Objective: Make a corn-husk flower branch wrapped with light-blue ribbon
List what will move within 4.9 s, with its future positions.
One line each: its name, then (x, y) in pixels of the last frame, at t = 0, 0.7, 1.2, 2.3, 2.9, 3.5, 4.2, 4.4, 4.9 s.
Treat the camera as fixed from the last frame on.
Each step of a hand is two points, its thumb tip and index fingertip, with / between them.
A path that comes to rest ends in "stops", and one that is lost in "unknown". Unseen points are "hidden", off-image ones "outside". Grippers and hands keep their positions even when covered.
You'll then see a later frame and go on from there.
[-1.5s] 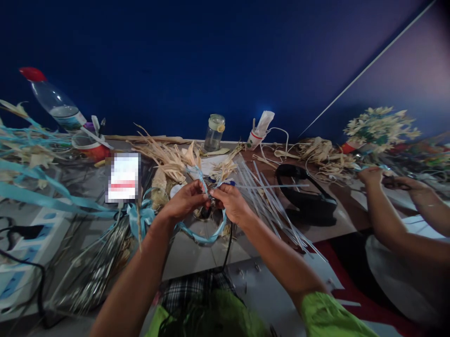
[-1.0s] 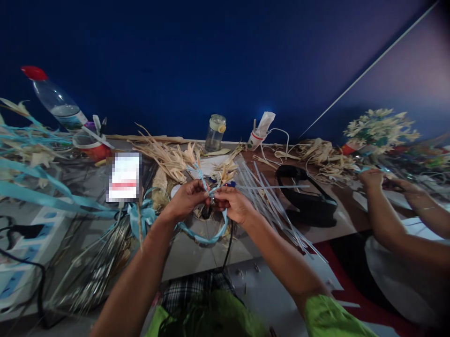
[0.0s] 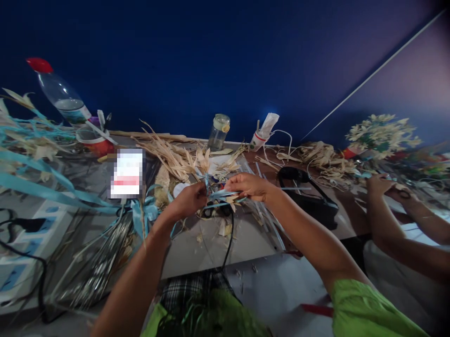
corn-husk flower branch: (205, 174) (201, 172) (195, 169) (186, 171) (186, 170) (190, 172) (194, 174) (195, 175) (190, 171)
light-blue ribbon: (221, 195) (222, 195) (223, 192) (210, 224) (205, 225) (206, 224) (206, 225) (206, 225) (207, 221)
left hand: (206, 201)/(206, 199) (203, 194)/(201, 196) (201, 198)/(200, 195) (201, 180)/(200, 177) (201, 181)/(201, 181) (209, 186)/(207, 185) (212, 190)/(209, 189) (210, 191)/(209, 187) (207, 186)/(205, 183)
right hand: (224, 190)/(227, 192) (237, 196)/(243, 198) (244, 195)/(246, 197) unknown

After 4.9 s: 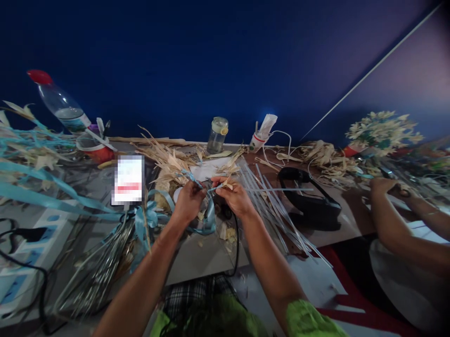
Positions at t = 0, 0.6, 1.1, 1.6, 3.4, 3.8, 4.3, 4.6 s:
corn-husk flower branch: (190, 175) (190, 175) (192, 176) (197, 177) (191, 178) (197, 179) (206, 178) (209, 178)
left hand: (208, 190)/(205, 187) (206, 189)/(204, 188) (208, 191)/(207, 190) (212, 193)/(210, 191) (206, 189)/(204, 187) (213, 192)/(210, 190) (220, 199)/(221, 191) (221, 200)/(223, 189)
right hand: (217, 191)/(213, 182) (219, 183)/(218, 189) (221, 185)/(219, 180) (222, 186)/(218, 173) (218, 175)/(219, 185) (214, 179)/(218, 186) (220, 185)/(216, 185) (221, 184)/(215, 182)

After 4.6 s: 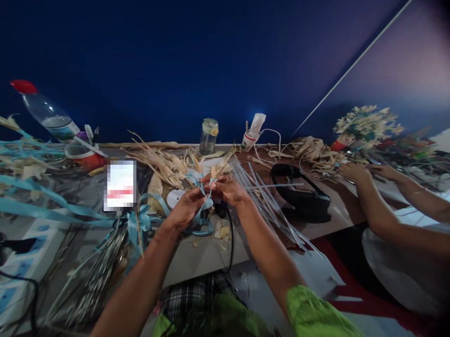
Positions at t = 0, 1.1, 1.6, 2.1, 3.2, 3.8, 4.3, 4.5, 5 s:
corn-husk flower branch: (199, 179) (187, 176) (186, 177) hidden (173, 174) stops
blue hot glue gun: hidden (222, 190) (223, 189) (237, 189) (225, 190) (227, 189) (226, 191) (228, 189) (227, 187)
left hand: (211, 199)/(214, 189) (202, 188)/(198, 179) (201, 188)/(196, 178) unknown
right hand: (210, 185)/(205, 182) (225, 199)/(228, 193) (220, 195)/(223, 199) (244, 186)/(230, 184) (215, 198)/(214, 202) (217, 195)/(215, 198) (216, 197)/(212, 194) stops

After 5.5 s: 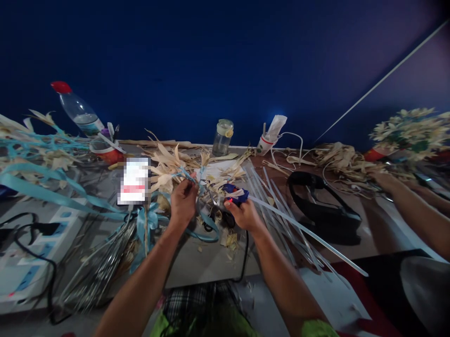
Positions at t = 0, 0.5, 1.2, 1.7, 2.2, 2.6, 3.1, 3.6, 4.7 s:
corn-husk flower branch: (185, 173) (185, 174) (186, 174) (183, 174) (181, 173) (180, 173) (183, 174) (185, 174) (193, 176)
blue hot glue gun: (236, 196) (238, 195) (240, 192) (244, 187) (237, 194) (232, 189) (226, 190) (232, 185) (232, 185)
left hand: (199, 186)/(196, 191) (199, 186)/(197, 189) (200, 186)/(198, 178) (199, 184)/(196, 177) (197, 186)/(196, 180) (196, 186)/(196, 179) (196, 186)/(197, 182) (196, 188)/(197, 188) (205, 190)/(202, 182)
right hand: (226, 201)/(226, 206) (226, 200)/(230, 210) (230, 199)/(231, 209) (239, 187)/(231, 198) (237, 183)/(233, 191) (227, 178)/(228, 184) (226, 184)/(230, 191) (202, 190)/(206, 186) (209, 192)/(209, 190)

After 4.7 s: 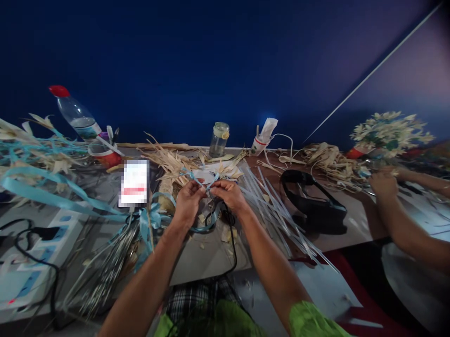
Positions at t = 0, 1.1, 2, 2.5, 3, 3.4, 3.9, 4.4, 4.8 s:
corn-husk flower branch: (195, 176) (204, 176) (201, 172) (212, 169) (208, 166) (210, 168) (211, 172) (215, 171) (219, 169)
light-blue ribbon: (207, 227) (212, 229) (206, 224) (204, 221) (206, 220) (204, 218) (208, 211) (202, 218) (201, 215)
left hand: (207, 188)/(202, 181) (216, 192)/(211, 189) (210, 188)/(206, 186) (214, 189)/(211, 189) (207, 185)/(206, 189) (208, 187)/(203, 188) (205, 187)/(200, 189) (212, 187)/(206, 189) (206, 186)/(202, 185)

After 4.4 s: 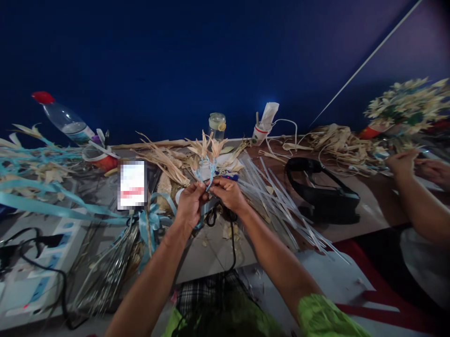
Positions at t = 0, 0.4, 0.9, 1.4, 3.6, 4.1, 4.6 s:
corn-husk flower branch: (210, 168) (215, 165) (218, 163) (216, 164) hidden (202, 145) (202, 160)
light-blue ribbon: (200, 217) (199, 214) (175, 211) (174, 210) (201, 150) (218, 235) (217, 227)
left hand: (208, 184)/(203, 187) (202, 184)/(198, 183) (212, 191)/(216, 179) (214, 188)/(214, 180) outside (196, 176)/(188, 174) (200, 185)/(193, 183)
right hand: (209, 189)/(205, 187) (214, 184)/(210, 185) (220, 180)/(217, 182) (216, 182)/(214, 182) unknown

